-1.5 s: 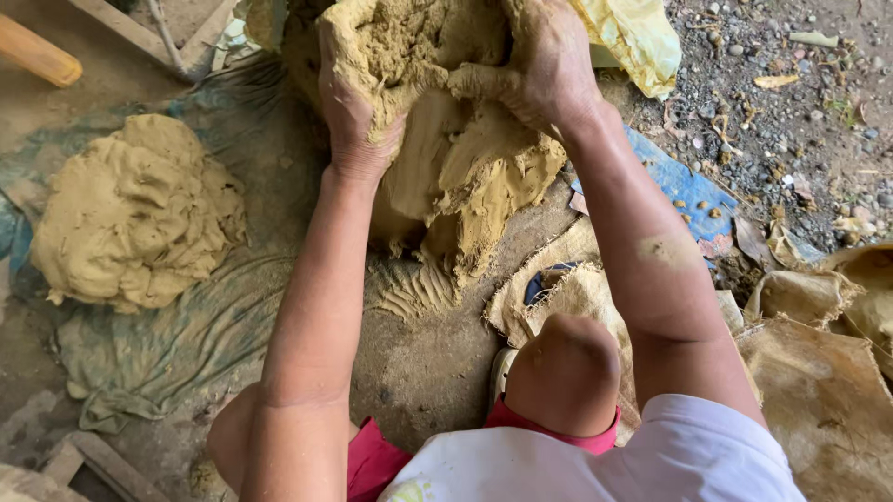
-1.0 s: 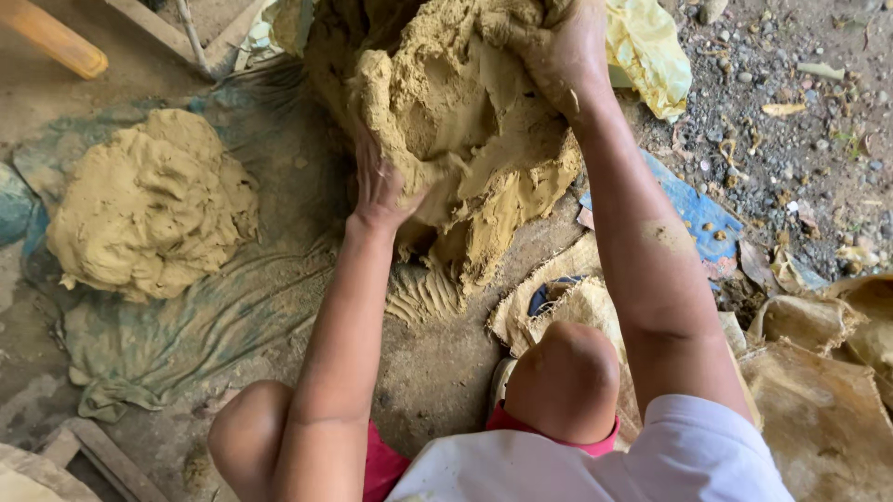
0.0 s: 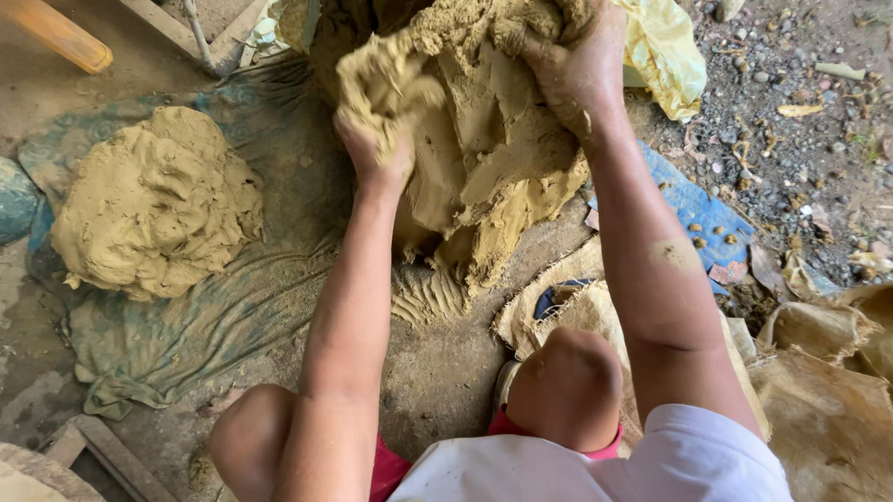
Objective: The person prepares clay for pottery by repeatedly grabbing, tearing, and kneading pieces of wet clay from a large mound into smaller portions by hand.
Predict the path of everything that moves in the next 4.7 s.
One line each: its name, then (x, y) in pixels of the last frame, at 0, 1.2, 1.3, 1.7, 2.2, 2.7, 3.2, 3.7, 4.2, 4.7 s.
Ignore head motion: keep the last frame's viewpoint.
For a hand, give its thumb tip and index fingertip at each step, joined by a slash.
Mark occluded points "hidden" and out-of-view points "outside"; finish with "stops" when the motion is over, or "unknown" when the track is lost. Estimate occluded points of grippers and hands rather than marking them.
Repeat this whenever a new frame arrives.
lump of wet ochre clay: (474, 91) (454, 94) (452, 92) (458, 111) (463, 108) (459, 109) (460, 108) (464, 113) (462, 103) (465, 110)
left hand: (426, 101)/(390, 63) (358, 112)/(392, 80) (365, 108)/(392, 75) (328, 131)/(385, 97) (363, 133)/(393, 122) (355, 148)/(376, 86) (347, 151)/(351, 73) (348, 145)/(379, 78) (362, 148)/(372, 76) (364, 151)/(373, 77)
right hand: (514, 31)/outside (415, 162)/(388, 115) (411, 155)/(387, 113) (450, 260)/(446, 251) (565, 171)/(555, 185) (493, 199)/(478, 179) (468, 235)/(471, 225) (473, 226)/(465, 189) (462, 196)/(467, 185) (502, 278)/(504, 271)

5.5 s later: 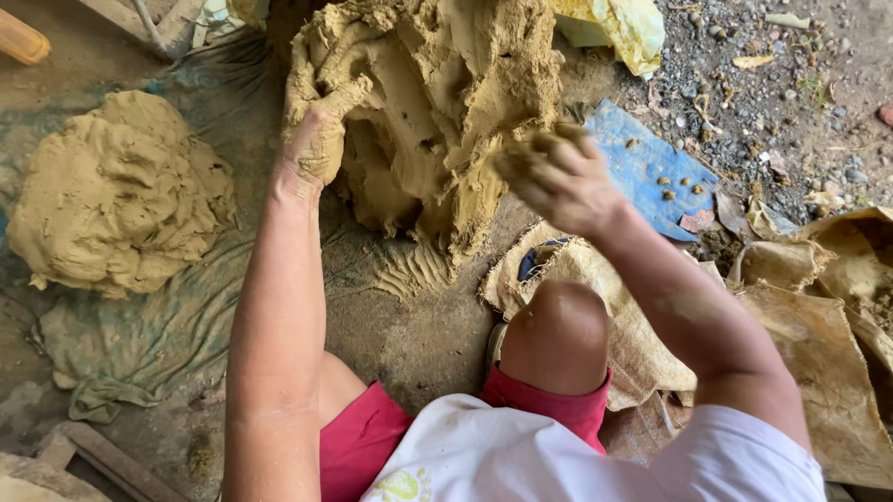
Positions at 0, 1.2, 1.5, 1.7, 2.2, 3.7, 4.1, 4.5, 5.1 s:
lump of wet ochre clay: (433, 77) (443, 73) (454, 72) (447, 57) (441, 44) (443, 83) (425, 65) (488, 205) (481, 78)
left hand: (320, 104)/(357, 68) (333, 107)/(306, 47) (404, 56)/outside (422, 125)/outside (388, 16)/outside (412, 138)/(388, 80) (382, 88)/(363, 70) (394, 170)/(407, 156) (457, 75)/outside
right hand: (534, 153)/(514, 152) (672, 117)/(667, 98) (554, 92)/outside (454, 127)/outside (493, 15)/outside (476, 16)/outside (474, 30)/outside (554, 236)/(594, 177) (536, 106)/(587, 3)

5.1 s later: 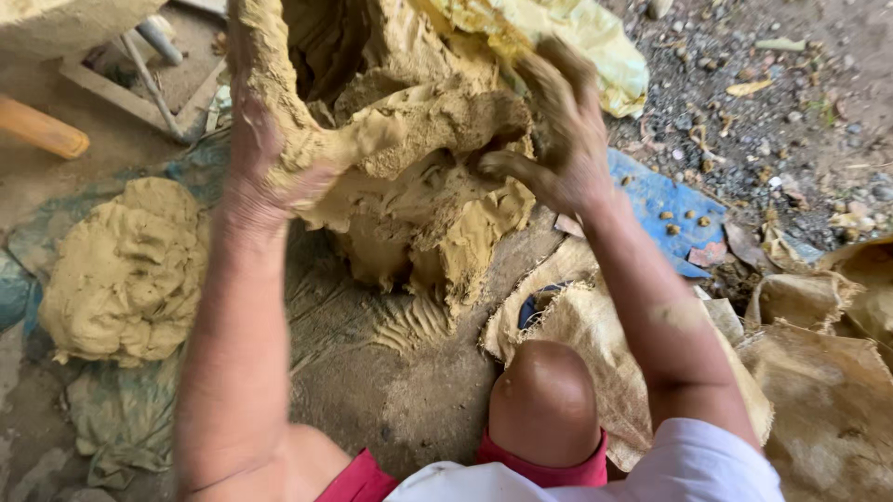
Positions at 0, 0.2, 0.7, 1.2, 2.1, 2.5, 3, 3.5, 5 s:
lump of wet ochre clay: (426, 153) (412, 144) (403, 117) (403, 158) (405, 171) (406, 124) (382, 137) (392, 169) (396, 122)
left hand: (399, 155)/(318, 17) (340, 147)/(339, 103) (357, 127)/(313, 77) (377, 170)/(342, 116) (393, 217)/(371, 124) (339, 74)/(348, 68) (376, 189)/(287, 139) (323, 195)/(305, 180) (324, 105)/(313, 66)
right hand: (491, 169)/(522, 76) (452, 164)/(464, 49) (445, 77)/(452, 35) (437, 207)/(444, 95) (440, 210)/(415, 122) (443, 89)/(431, 57) (458, 86)/(425, 31) (423, 158)/(427, 140) (442, 77)/(440, 42)

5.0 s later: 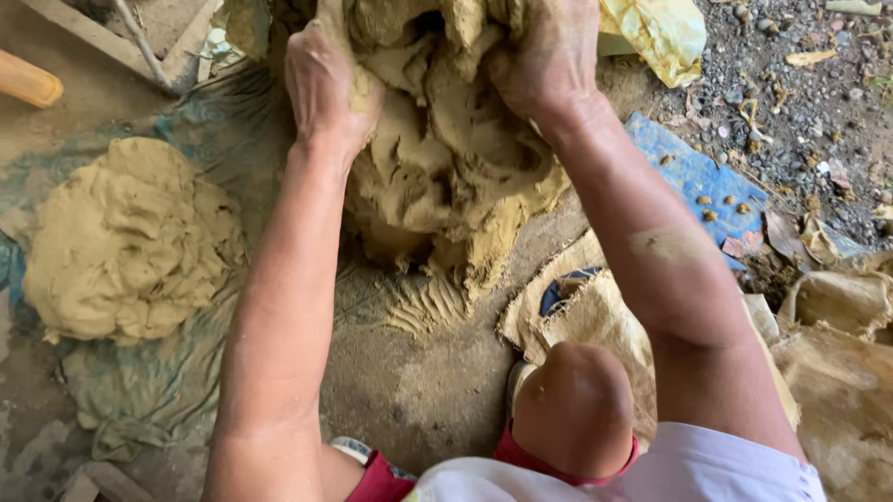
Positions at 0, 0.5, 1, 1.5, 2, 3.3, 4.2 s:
lump of wet ochre clay: (435, 98) (469, 196) (434, 107) (455, 152) (438, 90) (420, 96) (455, 86)
left hand: (348, 70)/(336, 21) (459, 255)/(413, 126) (401, 76)/outside (380, 123)/(419, 95) (426, 104)/(385, 2) (381, 50)/(358, 13) (381, 48)/(362, 3)
right hand: (498, 45)/outside (496, 282)/(533, 159) (479, 72)/(482, 29) (487, 192)/(482, 90) (479, 80)/(476, 27) (481, 90)/(466, 56) (742, 179)/(748, 156)

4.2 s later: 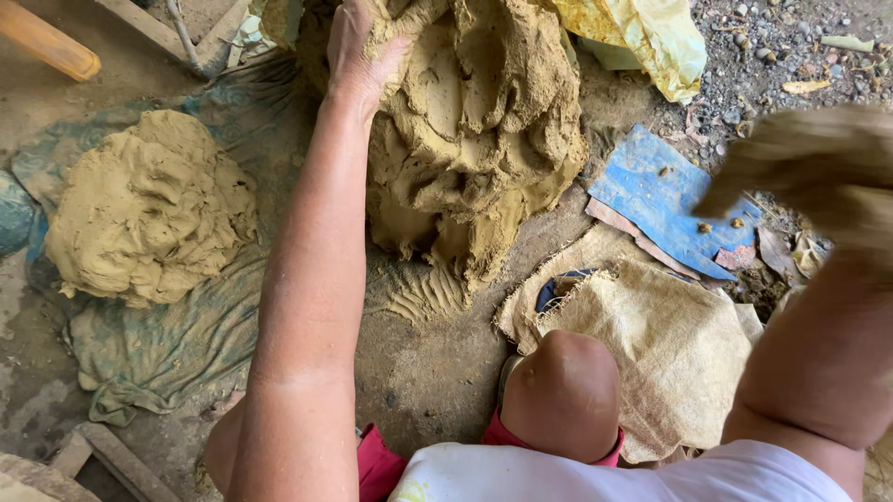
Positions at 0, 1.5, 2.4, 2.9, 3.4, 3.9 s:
lump of wet ochre clay: (467, 77) (442, 71) (427, 88) (428, 101) (452, 260) (459, 109)
left hand: (402, 36)/outside (438, 60)/outside (373, 95)/(342, 62) (409, 147)/(339, 107) (374, 237)/(347, 222) (499, 134)/(573, 58)
right hand: (721, 141)/(726, 120) (506, 30)/outside (489, 50)/outside (494, 64)/outside (498, 249)/(519, 228) (548, 179)/(567, 143)

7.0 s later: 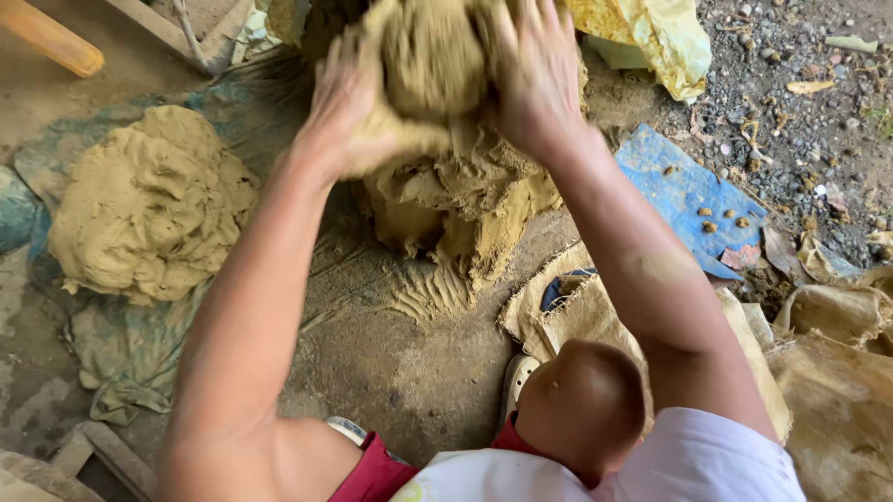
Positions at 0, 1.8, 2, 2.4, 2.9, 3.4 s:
lump of wet ochre clay: (435, 63) (428, 64) (432, 66) (450, 134) (433, 74) (465, 84)
left hand: (429, 147)/(380, 9) (358, 44)/(365, 32) (370, 87)/(366, 22) (405, 165)/(419, 109) (374, 58)/(357, 26) (395, 79)/(367, 29)

